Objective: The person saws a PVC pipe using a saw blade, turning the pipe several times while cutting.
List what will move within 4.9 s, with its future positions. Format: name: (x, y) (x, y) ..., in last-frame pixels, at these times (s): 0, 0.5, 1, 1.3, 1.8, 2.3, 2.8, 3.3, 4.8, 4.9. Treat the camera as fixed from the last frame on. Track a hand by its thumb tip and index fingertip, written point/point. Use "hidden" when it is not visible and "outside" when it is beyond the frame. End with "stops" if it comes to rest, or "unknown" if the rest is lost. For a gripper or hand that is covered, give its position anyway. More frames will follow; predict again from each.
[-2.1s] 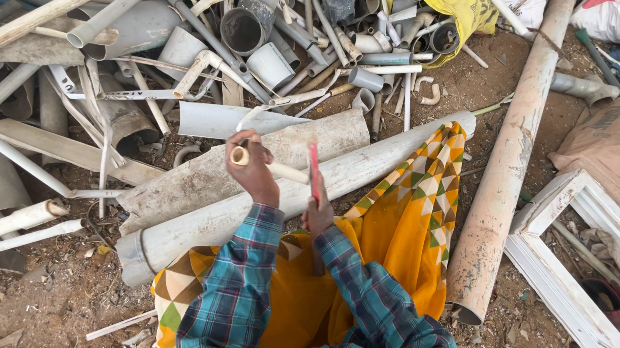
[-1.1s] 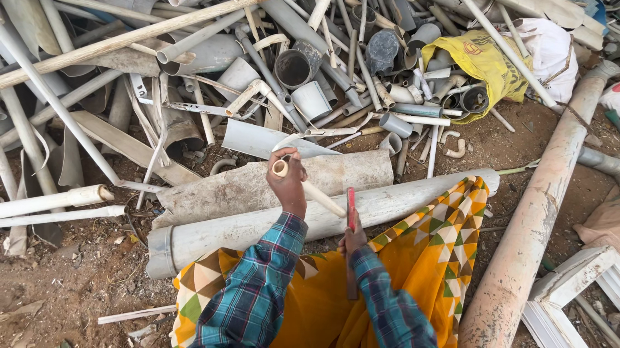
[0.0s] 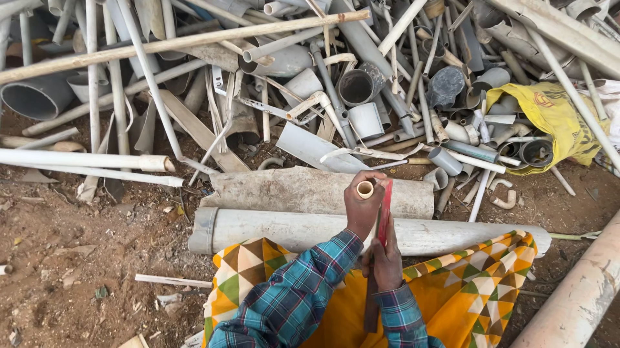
short cream PVC pipe: (368, 215) (359, 196) (355, 219) (362, 211) (346, 201) (345, 202) (339, 200) (343, 204) (350, 201) (348, 204)
red saw blade: (380, 246) (363, 282) (358, 237) (364, 248) (348, 229) (354, 238) (359, 244) (365, 254) (361, 236) (357, 235)
left hand: (383, 181)/(382, 179) (378, 184)/(377, 178) (351, 179)/(348, 177) (362, 183)/(357, 181) (330, 168)/(329, 167) (330, 166)/(327, 172) (319, 163)/(317, 168) (335, 173)/(333, 173) (359, 204)/(366, 199) (356, 194)/(360, 189)
right hand: (377, 245)/(391, 220) (364, 265)/(373, 245) (356, 249)/(368, 225) (362, 248)/(374, 229) (346, 240)/(357, 218) (351, 237)/(366, 218) (357, 240)/(372, 222) (364, 248)/(378, 231) (356, 243)/(372, 219) (352, 243)/(368, 217)

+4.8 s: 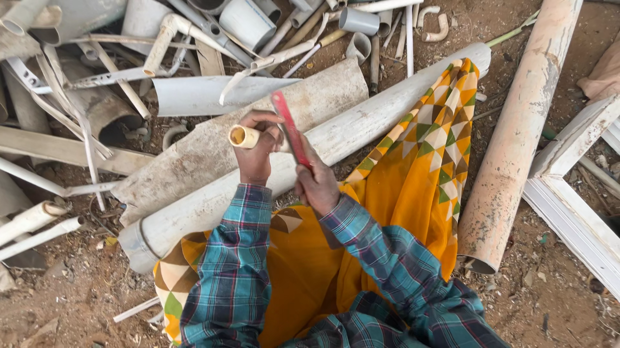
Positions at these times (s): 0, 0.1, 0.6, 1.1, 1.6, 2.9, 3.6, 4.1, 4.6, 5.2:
short cream PVC pipe: (263, 141) (262, 146) (260, 145) (259, 143) (259, 144) (268, 145) (256, 147) stops
red saw blade: (303, 162) (298, 165) (309, 173) (326, 171) (329, 172) (334, 171) (320, 194) (307, 175) (297, 164) (319, 174)
left hand: (275, 138)/(278, 129) (264, 130)/(265, 123) (239, 122)/(231, 119) (233, 120)/(226, 117) (235, 123)/(229, 120) (249, 126)/(242, 121) (236, 127)/(223, 116) (234, 127)/(216, 120) (238, 132)/(234, 126) (232, 129)/(230, 125)
right hand: (303, 172)/(305, 139) (298, 175)/(299, 140) (305, 170)/(314, 143) (321, 168)/(331, 144) (323, 166)/(328, 143) (325, 165)/(333, 143) (313, 188)/(322, 166) (304, 170)/(310, 146) (297, 169)/(299, 143) (314, 170)/(322, 147)

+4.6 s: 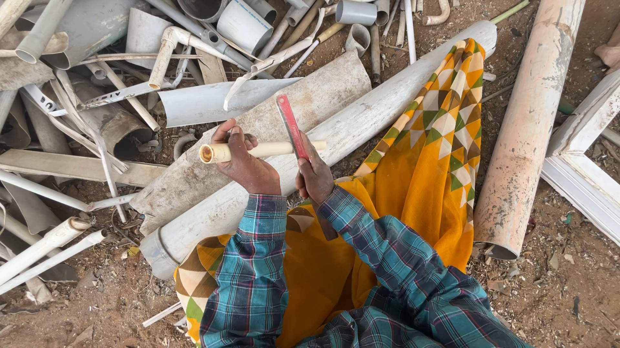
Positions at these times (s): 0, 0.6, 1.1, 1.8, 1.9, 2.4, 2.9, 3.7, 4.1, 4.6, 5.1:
short cream PVC pipe: (263, 150) (262, 153) (266, 153) (269, 156) (260, 155) (262, 152) (272, 154) (270, 159) (271, 156) (267, 149) (277, 153)
red saw blade: (303, 160) (327, 168) (338, 180) (299, 175) (319, 174) (332, 173) (339, 177) (334, 188) (304, 173) (300, 173) (315, 177)
left hand: (239, 136)/(235, 131) (234, 134)/(231, 130) (242, 135)/(238, 130) (246, 143)/(242, 137) (234, 140)/(229, 136) (238, 137)/(234, 131) (254, 142)/(251, 134) (250, 137)/(244, 137) (248, 135)/(243, 132) (258, 127)/(253, 124) (257, 130)/(253, 128)
right hand: (303, 166)/(303, 139) (322, 165)/(329, 141) (331, 173)/(342, 149) (300, 182)/(300, 152) (315, 169)/(319, 142) (326, 169)/(331, 147) (330, 171)/(334, 148) (329, 186)/(335, 161) (302, 179)/(303, 148) (299, 174)/(302, 153) (311, 178)/(313, 147)

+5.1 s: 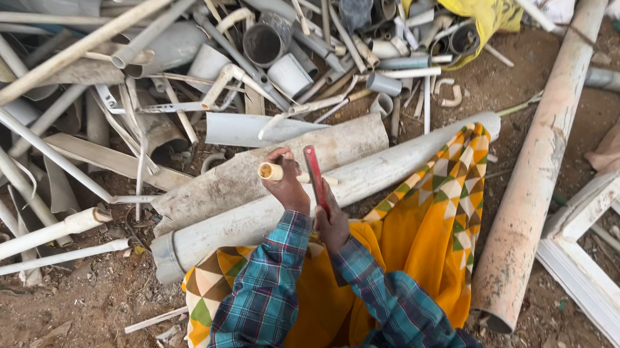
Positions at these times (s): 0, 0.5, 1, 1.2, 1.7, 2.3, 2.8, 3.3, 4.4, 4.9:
short cream PVC pipe: (298, 177) (303, 174) (301, 172) (301, 174) (300, 173) (298, 172) (296, 171) (293, 173) (279, 190) (290, 188)
red saw blade: (323, 208) (335, 229) (335, 203) (346, 210) (336, 200) (324, 196) (327, 200) (340, 224) (308, 209) (307, 208)
left hand: (287, 153)/(283, 150) (290, 154)/(286, 150) (300, 153)/(299, 148) (299, 153)/(299, 146) (296, 154)/(294, 148) (299, 152)/(296, 148) (289, 150)/(283, 144) (286, 149)/(282, 144) (262, 170)/(256, 165) (277, 174)/(274, 170)
right hand: (319, 208)/(326, 181) (332, 218)/(341, 201) (333, 204)/(339, 179) (341, 202)/(345, 180) (334, 197)/(340, 176) (322, 201)/(328, 174) (326, 199)/(333, 174) (336, 218)/(350, 200) (306, 208)/(309, 184) (308, 202)/(315, 176)

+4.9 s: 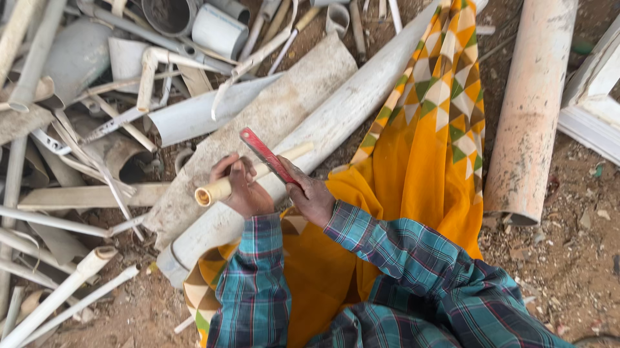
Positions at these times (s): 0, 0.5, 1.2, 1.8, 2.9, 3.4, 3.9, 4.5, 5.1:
short cream PVC pipe: (257, 171) (256, 171) (250, 161) (247, 165) (246, 159) (255, 158) (255, 161) (255, 164) (251, 160)
red saw blade: (291, 180) (294, 183) (304, 171) (307, 171) (298, 171) (288, 172) (297, 170) (324, 168) (280, 178)
left hand: (236, 164)/(232, 161) (233, 163)/(230, 161) (223, 154)/(217, 152) (218, 157)/(213, 155) (218, 150)/(212, 150) (241, 152)/(236, 149) (240, 157)/(237, 152) (237, 148)/(229, 146) (214, 153)/(208, 151)
right hand: (290, 172)/(285, 144) (299, 177)/(298, 148) (302, 173)/(300, 147) (302, 164)/(301, 138) (295, 172)/(292, 144) (287, 177)/(287, 155) (294, 168)/(291, 141) (320, 163)/(324, 138) (279, 180)/(278, 149)

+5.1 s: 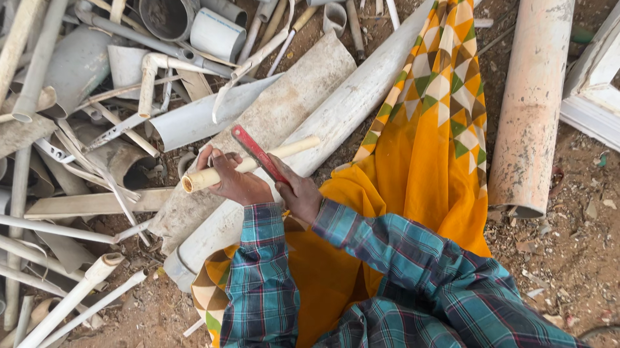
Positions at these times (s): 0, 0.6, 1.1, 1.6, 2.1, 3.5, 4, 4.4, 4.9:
red saw blade: (281, 180) (322, 169) (334, 166) (330, 164) (322, 170) (309, 177) (305, 176) (335, 184) (294, 177)
left hand: (215, 157)/(209, 155) (217, 155)/(212, 152) (216, 153)/(211, 150) (211, 155)/(204, 151) (212, 153)/(206, 150) (218, 153)/(211, 150) (233, 153)/(228, 149) (230, 155)/(221, 152) (223, 154)/(217, 152)
right hand: (280, 181)/(278, 151) (316, 164)/(314, 140) (325, 164)/(328, 141) (322, 164)/(324, 142) (319, 169)/(317, 144) (305, 175)/(301, 147) (302, 178)/(301, 148) (331, 181)/(337, 158) (294, 180)/(292, 152)

